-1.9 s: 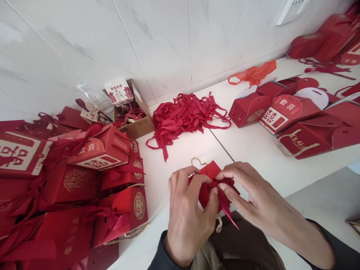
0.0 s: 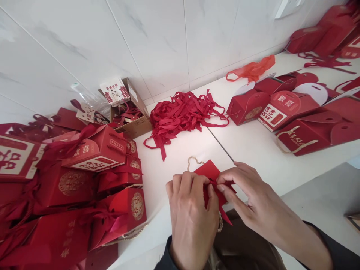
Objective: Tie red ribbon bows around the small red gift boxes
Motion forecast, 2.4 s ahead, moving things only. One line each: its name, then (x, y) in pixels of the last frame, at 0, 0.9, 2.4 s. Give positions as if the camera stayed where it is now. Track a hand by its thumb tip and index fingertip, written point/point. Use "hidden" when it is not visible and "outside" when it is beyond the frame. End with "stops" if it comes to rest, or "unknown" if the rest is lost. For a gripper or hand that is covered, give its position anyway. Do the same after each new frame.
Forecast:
red gift box with gold cord handles: (211, 186) (209, 188) (210, 197)
left hand: (203, 185)/(211, 190) (195, 181)/(201, 187) (179, 189)/(177, 181)
right hand: (223, 183)/(224, 190) (223, 187)/(223, 193) (235, 170)/(228, 171)

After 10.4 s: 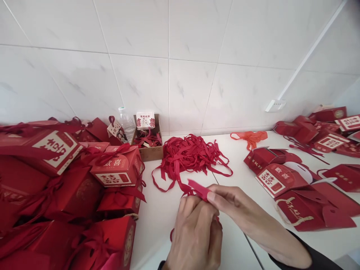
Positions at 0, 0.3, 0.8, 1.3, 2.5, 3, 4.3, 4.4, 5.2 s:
red gift box with red cord handles: (202, 218) (206, 215) (203, 220) (205, 230) (203, 232) (203, 232) (202, 238) stops
red satin ribbon: (194, 189) (216, 182) (261, 156) (225, 103) hidden (228, 219) (243, 240) (243, 241) (254, 235)
left hand: (208, 219)/(219, 223) (201, 215)/(207, 202) (204, 221)/(197, 199) (192, 219)/(196, 216) (192, 163)/(193, 147) (199, 222)/(200, 202) (206, 241)/(212, 230) (207, 241)/(213, 229) (189, 234)/(183, 220)
right hand: (206, 191)/(212, 212) (233, 169)/(231, 184) (284, 123)/(289, 129) (236, 70)/(230, 77) unknown

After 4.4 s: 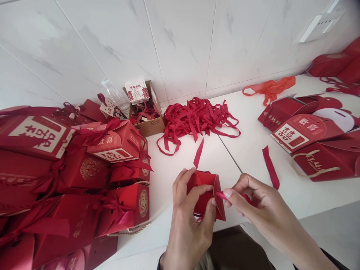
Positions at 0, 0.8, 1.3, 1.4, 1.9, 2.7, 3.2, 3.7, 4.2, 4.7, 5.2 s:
red gift box with red cord handles: (205, 196) (203, 197) (205, 197) (205, 198) (205, 196) (206, 198) (205, 197) (208, 195) (207, 195) (216, 196) (221, 199)
red satin ribbon: (245, 197) (258, 193) (251, 193) (251, 192) (198, 189) (217, 198) (217, 198) (212, 193) (209, 191) (223, 183) (185, 182)
left hand: (209, 199)/(214, 189) (190, 195)/(184, 184) (188, 193)/(187, 185) (186, 189)/(188, 188) (159, 176)/(163, 182) (186, 179)/(189, 182) (179, 184)/(178, 181) (182, 188)/(176, 186) (172, 188)/(178, 183) (199, 184)/(204, 176) (212, 181)/(216, 197)
right hand: (223, 187)/(234, 203) (203, 185)/(201, 190) (193, 182)/(192, 189) (193, 181)/(191, 188) (212, 179)/(204, 169) (233, 201)/(234, 206) (232, 202)/(233, 208) (226, 195)/(237, 207) (231, 187)/(230, 196) (231, 190)/(224, 185) (202, 167)/(175, 150)

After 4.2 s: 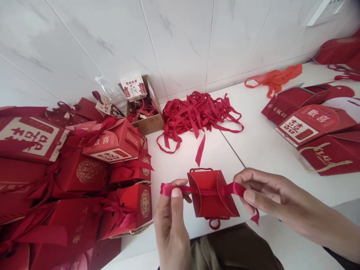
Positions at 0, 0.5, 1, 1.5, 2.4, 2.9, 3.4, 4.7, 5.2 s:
red gift box with red cord handles: (211, 194) (221, 196) (230, 203) (221, 198) (219, 198) (216, 196) stops
red satin ribbon: (214, 191) (228, 182) (188, 184) (223, 190) (212, 184) (214, 193) stops
left hand: (174, 189)/(180, 183) (202, 184)/(208, 175) (217, 181)/(221, 197) (214, 185)/(219, 185) (203, 184)/(208, 182) (176, 194)/(179, 199) (180, 193)/(183, 195) (178, 192)/(177, 208) (188, 197)/(193, 199)
right hand: (238, 187)/(236, 195) (238, 190)/(229, 184) (207, 168)/(176, 149) (227, 165)/(218, 173) (226, 191)/(234, 191) (234, 195)/(243, 203) (238, 191)/(231, 185) (231, 182)/(243, 195) (232, 185)/(236, 190)

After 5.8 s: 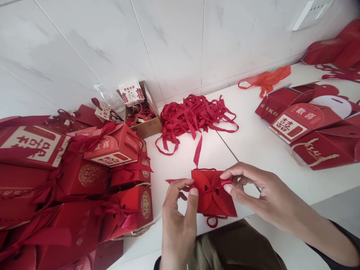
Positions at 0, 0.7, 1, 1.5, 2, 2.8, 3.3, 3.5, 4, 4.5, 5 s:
red gift box with red cord handles: (213, 194) (213, 194) (213, 194) (213, 195) (219, 197) stops
red satin ribbon: (211, 188) (208, 189) (208, 186) (209, 183) (212, 188) (208, 182) (212, 182) (214, 185) (218, 185) (209, 188) (210, 189)
left hand: (192, 188)/(193, 183) (209, 191)/(190, 168) (205, 186)/(207, 182) (210, 181)/(219, 183) (223, 191)/(230, 188) (214, 177)/(225, 195) (214, 177)/(221, 182) (217, 183)/(217, 186) (215, 182)/(215, 187) (214, 192)/(213, 189) (208, 188)/(214, 187)
right hand: (223, 183)/(221, 182) (211, 187)/(208, 191) (214, 183)/(211, 186) (223, 193)/(209, 188) (218, 185)/(206, 181) (218, 175)/(216, 181) (222, 188)/(221, 193) (223, 193)/(220, 187) (223, 179)/(219, 179) (215, 184)/(214, 189) (217, 184)/(217, 190)

